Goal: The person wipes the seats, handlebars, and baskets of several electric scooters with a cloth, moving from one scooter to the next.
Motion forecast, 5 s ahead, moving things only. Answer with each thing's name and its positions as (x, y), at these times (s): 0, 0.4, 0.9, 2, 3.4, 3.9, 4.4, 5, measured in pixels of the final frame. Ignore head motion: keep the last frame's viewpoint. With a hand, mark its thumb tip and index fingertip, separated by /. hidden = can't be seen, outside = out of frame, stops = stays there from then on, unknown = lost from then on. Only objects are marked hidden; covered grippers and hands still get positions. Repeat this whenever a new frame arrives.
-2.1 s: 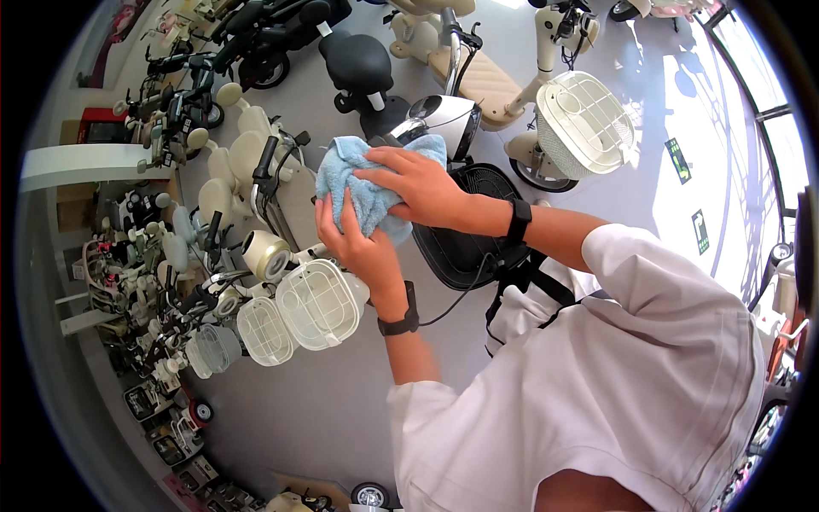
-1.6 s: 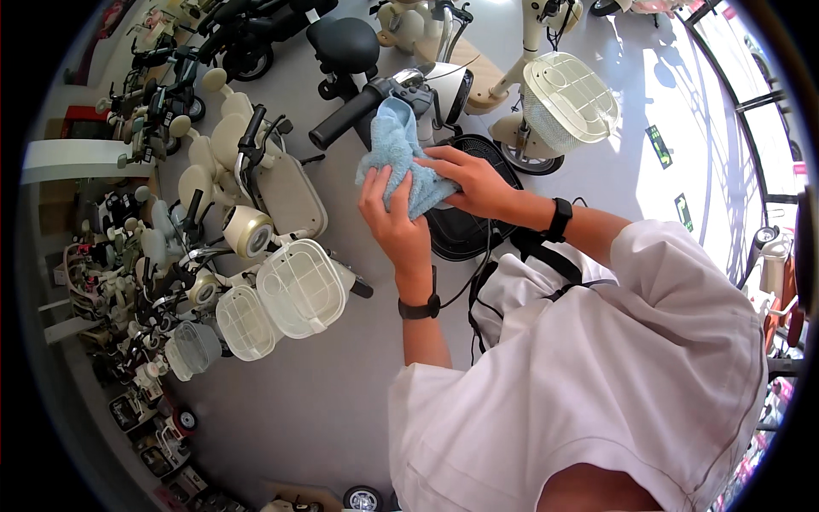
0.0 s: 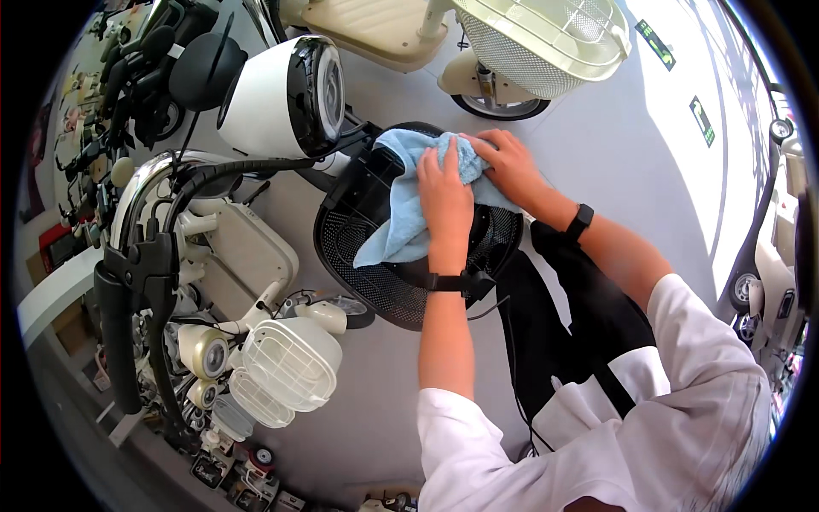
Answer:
light blue cleaning cloth: (417, 187) (462, 276) (394, 309) (428, 246) (291, 416) (186, 351) (188, 329) (166, 286)
left hand: (460, 178)/(451, 139) (503, 296)/(505, 273) (406, 319)/(385, 309) (449, 240)/(436, 207) (304, 422)/(274, 414) (207, 356)/(184, 352) (199, 330)/(183, 330) (187, 291)/(163, 287)
right hand: (484, 166)/(461, 138) (530, 289)/(510, 265) (424, 312)/(400, 303) (477, 218)/(444, 198) (304, 405)/(271, 408) (203, 343)/(178, 336) (194, 324)/(180, 317) (172, 277)/(146, 282)

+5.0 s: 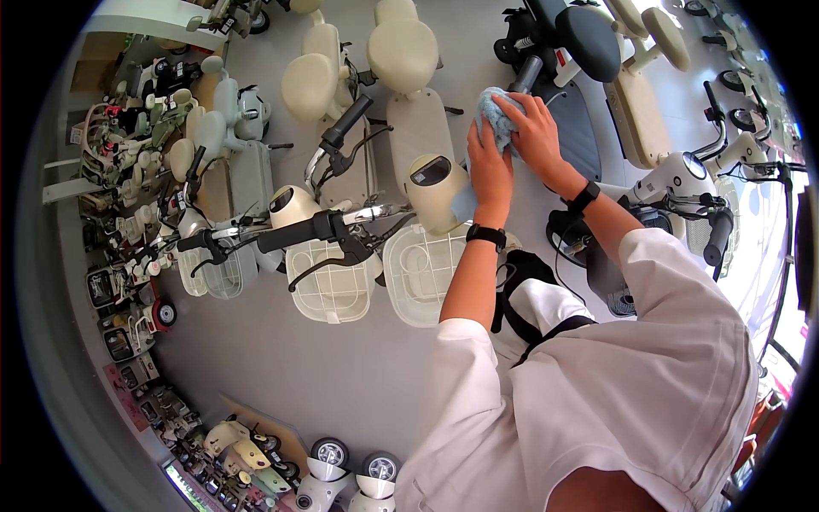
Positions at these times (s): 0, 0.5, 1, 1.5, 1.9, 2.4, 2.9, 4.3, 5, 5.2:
light blue cleaning cloth: (495, 122) (488, 174) (473, 259) (458, 295) (476, 292) (487, 271) (487, 242) (481, 308) (443, 321) (413, 324)
left hand: (503, 147)/(486, 116) (489, 211)/(495, 185) (456, 289)/(459, 278) (450, 327)/(449, 316) (479, 321)/(475, 310) (506, 293)/(510, 279) (513, 258)/(514, 241) (495, 326)/(498, 319) (446, 337)/(451, 327) (424, 336)/(421, 323)
right hand: (515, 126)/(496, 96) (512, 193)/(502, 166) (480, 283)/(469, 259) (463, 326)/(459, 302) (481, 316)/(492, 298) (505, 282)/(489, 278) (503, 245)/(489, 239) (476, 319)/(462, 319) (446, 317)/(440, 313) (422, 320)/(423, 311)

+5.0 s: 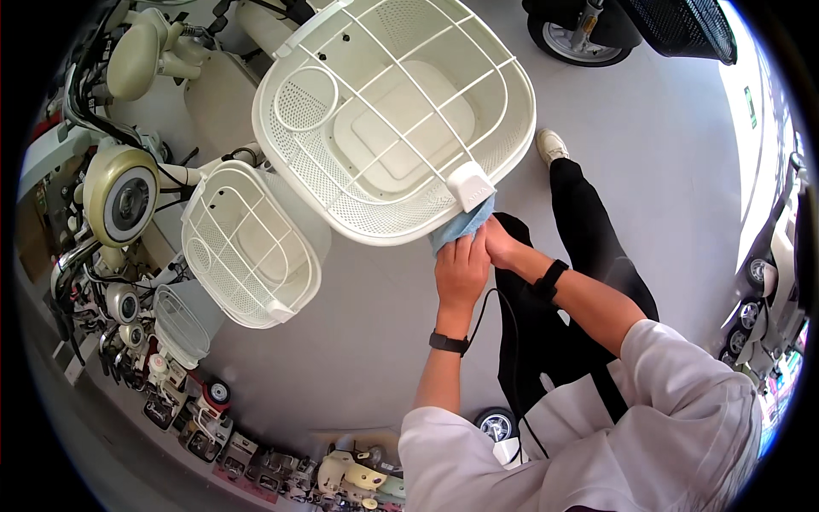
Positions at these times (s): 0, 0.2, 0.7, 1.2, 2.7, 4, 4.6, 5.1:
light blue cleaning cloth: (462, 220) (414, 253) (369, 204) (312, 144) (236, 275) (259, 248) (276, 261) (370, 287)
left hand: (483, 245)/(482, 222) (442, 263)/(424, 245) (410, 224)/(393, 211) (313, 132)/(326, 118) (242, 297)/(226, 288) (285, 271)/(278, 264) (298, 282)/(297, 273) (369, 282)/(357, 270)
right hand: (464, 211)/(451, 213) (424, 238)/(420, 223) (394, 262)/(366, 247) (310, 180)/(305, 140) (271, 305)/(240, 290) (288, 287)/(284, 272) (299, 296)/(292, 284) (369, 301)/(358, 290)

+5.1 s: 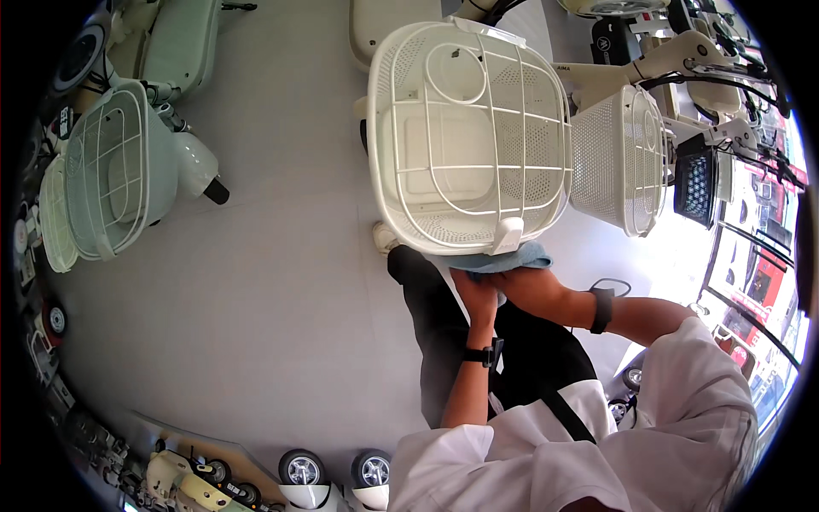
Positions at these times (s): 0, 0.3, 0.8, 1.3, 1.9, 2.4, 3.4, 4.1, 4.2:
light blue cleaning cloth: (502, 262) (545, 239) (532, 145) (521, 126) (544, 154) (553, 288) hidden hidden hidden
left hand: (489, 259)/(471, 242) (550, 261)/(545, 243) (551, 183)/(552, 173) (536, 154)/(535, 147) (555, 190)/(568, 174) (543, 312)/(569, 272) unknown
right hand: (503, 275)/(490, 260) (547, 255)/(545, 249) (518, 177)/(514, 159) (526, 145)/(500, 133) (546, 181)/(520, 176) (550, 292)/(534, 268) unknown

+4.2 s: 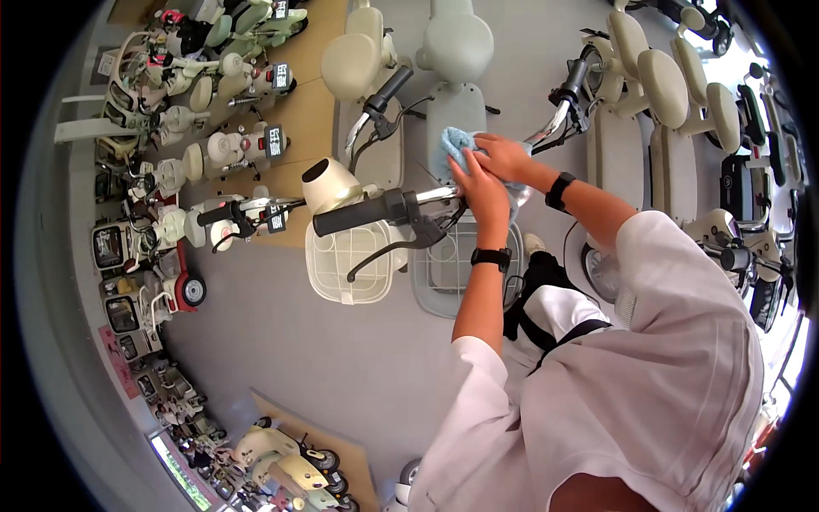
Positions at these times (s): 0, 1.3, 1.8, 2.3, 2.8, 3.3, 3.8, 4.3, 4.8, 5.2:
light blue cleaning cloth: (463, 156) (426, 234) (450, 227) (514, 243) (505, 292) (514, 243) (511, 233) (508, 291) (483, 319) (452, 323)
left hand: (486, 164)/(466, 147) (425, 255)/(421, 243) (471, 237)/(464, 220) (527, 269)/(528, 252) (513, 316)/(522, 300) (519, 275)/(531, 253) (523, 261)/(531, 241) (506, 318)/(523, 306) (467, 339)/(477, 328) (443, 341)/(443, 329)
right hand: (475, 156)/(477, 147) (427, 255)/(421, 236) (470, 234)/(472, 216) (532, 262)/(536, 248) (513, 307)/(505, 301) (521, 254)/(506, 248) (521, 241)/(508, 236) (509, 303)/(502, 295) (479, 327)/(477, 321) (454, 331)/(456, 322)

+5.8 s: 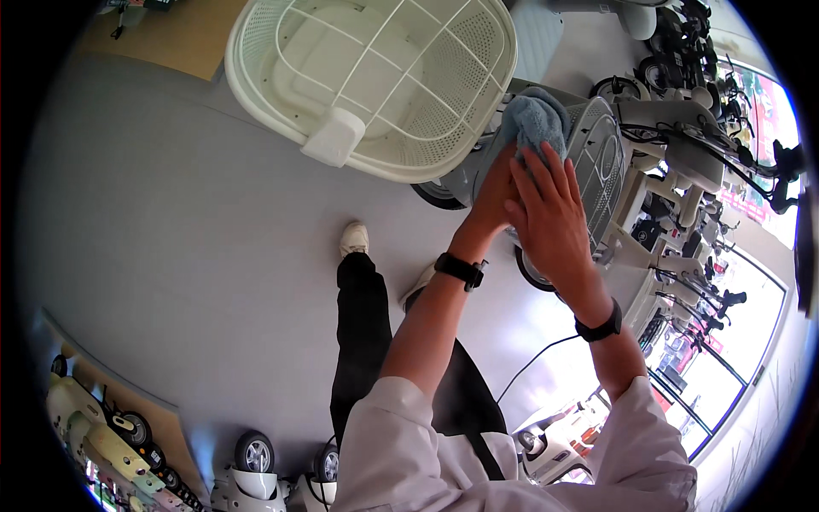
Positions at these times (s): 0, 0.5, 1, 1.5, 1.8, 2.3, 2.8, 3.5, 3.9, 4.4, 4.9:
light blue cleaning cloth: (534, 128) (500, 162) (523, 149) (432, 167) outside outside outside (296, 173) (458, 169) (460, 85) (453, 119)
left hand: (533, 168)/(528, 136) (515, 205)/(506, 180) (536, 176)/(522, 166) (464, 245)/(446, 198) (301, 83)/(268, 22) outside (306, 30)/(322, 19) (352, 229)/(333, 204) (448, 217)/(466, 192) (454, 134)/(458, 123) (437, 159)/(469, 147)
right hand: (501, 201)/(507, 161) (501, 231)/(507, 193) (556, 193)/(542, 156) (478, 253)/(481, 189) (313, 102)/outside outside (297, 15)/outside (319, 227)/(295, 211) (446, 221)/(448, 200) (439, 120)/(420, 105) (433, 147)/(414, 120)

